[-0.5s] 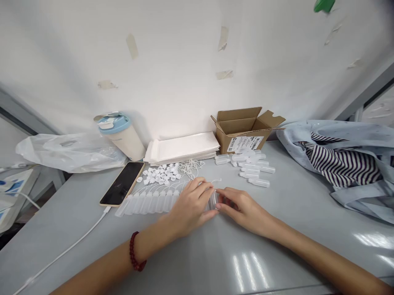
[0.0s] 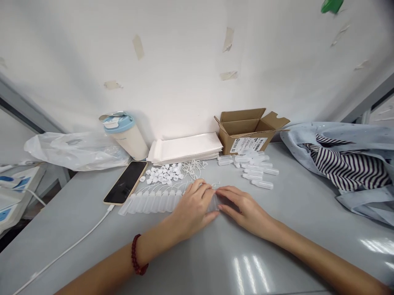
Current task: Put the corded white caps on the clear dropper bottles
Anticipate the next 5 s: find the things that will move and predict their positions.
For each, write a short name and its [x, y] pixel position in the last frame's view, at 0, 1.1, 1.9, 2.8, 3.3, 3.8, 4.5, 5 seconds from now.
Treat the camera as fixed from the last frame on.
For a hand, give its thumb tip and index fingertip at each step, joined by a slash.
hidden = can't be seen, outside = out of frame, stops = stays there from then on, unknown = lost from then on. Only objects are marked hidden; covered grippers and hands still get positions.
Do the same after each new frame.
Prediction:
clear dropper bottle: [263, 184] [263, 184] [262, 181] [221, 211] [222, 207] [224, 204] [226, 211] [223, 197]
corded white cap: hidden hidden [197, 170] [214, 204] [218, 199] [219, 196] [223, 195] [221, 186]
left hand: [218, 212]/[218, 195] [213, 207]/[204, 180] [192, 176]/[200, 179] [208, 200]/[212, 205] [211, 210]/[222, 209] [211, 211]/[223, 203] [224, 219]/[227, 197] [226, 206]/[229, 190]
right hand: [220, 205]/[212, 196] [218, 211]/[211, 193] [260, 181]/[263, 180] [222, 216]/[216, 208] [224, 214]/[216, 197] [224, 205]/[217, 197] [228, 202]/[214, 201] [230, 189]/[224, 185]

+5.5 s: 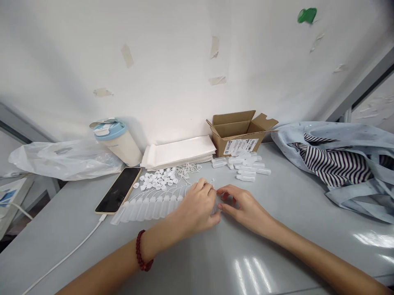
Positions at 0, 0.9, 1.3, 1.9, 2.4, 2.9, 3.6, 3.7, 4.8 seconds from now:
clear dropper bottle: [246, 178] [246, 178] [246, 178] [244, 178] [242, 180] [241, 181] [235, 182] [234, 182] [216, 204]
corded white cap: hidden hidden hidden hidden [181, 172] [176, 170] [172, 169] [171, 169] [209, 198]
left hand: [216, 207]/[217, 201] [215, 209]/[215, 186] [183, 181]/[188, 177] [179, 184]/[190, 182] [176, 177]/[185, 172] [177, 170]/[176, 169] [173, 168]/[173, 166] [173, 166]/[173, 167] [209, 196]/[212, 204]
right hand: [221, 204]/[215, 196] [220, 202]/[216, 195] [225, 195]/[221, 190] [251, 180]/[242, 176] [248, 182]/[241, 179] [245, 183]/[238, 182] [238, 183]/[231, 179] [236, 183]/[230, 178] [221, 210]/[210, 197]

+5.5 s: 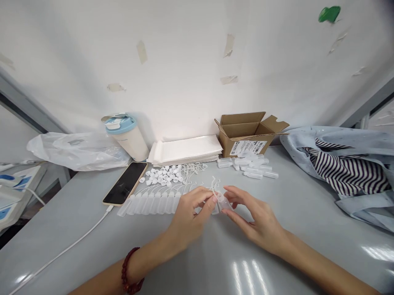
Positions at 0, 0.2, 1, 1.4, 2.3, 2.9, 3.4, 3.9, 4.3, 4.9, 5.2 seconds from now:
clear dropper bottle: [225, 204] [224, 204] [226, 206] [233, 196] [231, 201] [229, 205] stops
corded white cap: [217, 196] [217, 196] [218, 200] [230, 188] [228, 192] hidden hidden hidden hidden [225, 194] [225, 194]
left hand: [215, 196]/[218, 210] [215, 198]/[218, 213] [223, 204]/[229, 207] [220, 196]/[224, 185] [233, 206]/[231, 197] [228, 211]/[228, 205] [229, 213]/[228, 203] [228, 213]/[228, 203] [228, 214]/[229, 202] [221, 189]/[220, 177] [178, 170]/[178, 175]
right hand: [228, 210]/[223, 191] [228, 211]/[219, 195] [228, 212]/[217, 199] [230, 198]/[233, 195] [230, 194]/[229, 198] [229, 195]/[227, 203] [234, 193]/[232, 204] [241, 185]/[234, 187] [241, 186]/[234, 187] [247, 179]/[241, 174] [251, 175]/[244, 172]

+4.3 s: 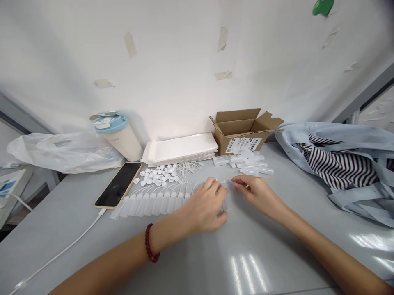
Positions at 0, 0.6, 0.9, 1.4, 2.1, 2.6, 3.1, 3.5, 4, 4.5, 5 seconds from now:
clear dropper bottle: [249, 171] [249, 171] [247, 171] [246, 173] [236, 176] [225, 189] [230, 186] [234, 190] [231, 193] [234, 194] [234, 200]
corded white cap: hidden hidden hidden [180, 171] [192, 168] [218, 183] [227, 179] [231, 176] [232, 180] [234, 184] hidden
left hand: [224, 212]/[225, 201] [217, 187]/[216, 175] [173, 170]/[173, 175] [173, 177]/[176, 180] [188, 171]/[192, 174] [216, 184]/[221, 189] [219, 192]/[233, 188] [232, 195]/[237, 180] [230, 198]/[237, 183] [239, 203]/[240, 186] [239, 206]/[237, 194]
right hand: [237, 184]/[230, 185] [243, 176]/[237, 172] [247, 172]/[240, 169] [249, 175]/[242, 170] [237, 178]/[232, 173] [228, 192]/[223, 182] [230, 189]/[226, 179] [236, 182]/[229, 176] [230, 190]/[220, 181] [231, 189]/[226, 191] [233, 192]/[233, 194]

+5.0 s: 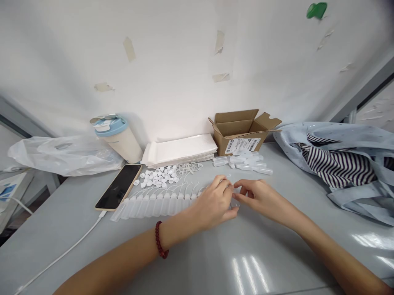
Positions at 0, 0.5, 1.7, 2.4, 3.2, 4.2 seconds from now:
clear dropper bottle: hidden hidden [259, 165] [259, 165] [259, 163] [241, 171]
corded white cap: hidden hidden hidden hidden [197, 161] [217, 173]
left hand: [239, 207]/[237, 195] [237, 208]/[231, 198] [204, 192]/[204, 166] [187, 169]/[193, 171] [194, 162]/[198, 165] [218, 173]/[216, 174]
right hand: [233, 193]/[232, 195] [233, 197]/[236, 206] [238, 213]/[227, 189] [237, 212]/[227, 188] [258, 164]/[253, 159] [240, 173]/[236, 168]

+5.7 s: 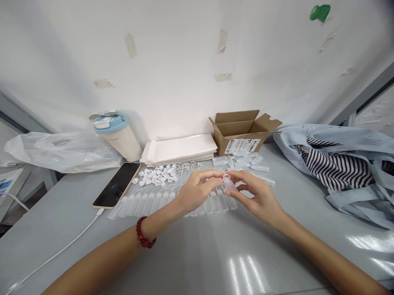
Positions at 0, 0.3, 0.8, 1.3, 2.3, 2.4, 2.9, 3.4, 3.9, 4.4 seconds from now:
clear dropper bottle: [230, 185] [230, 184] [230, 186] [231, 187] [238, 189] [239, 189] [243, 198] [240, 199] stops
corded white cap: [225, 177] [224, 178] [226, 178] [228, 179] [235, 177] [236, 176] hidden hidden hidden hidden
left hand: [222, 178]/[232, 185] [227, 178]/[227, 188] [228, 181]/[235, 184] [227, 180]/[231, 188] [241, 199]/[241, 184] [241, 196]/[242, 182] [242, 205]/[241, 195] [241, 206]/[237, 201] stops
right hand: [228, 191]/[224, 176] [229, 189]/[223, 179] [227, 193]/[225, 177] [227, 195]/[225, 178] [232, 182]/[233, 184] [233, 181]/[234, 184] [243, 187]/[238, 194] [242, 192]/[234, 195] [241, 192]/[232, 195] [242, 189]/[233, 190]

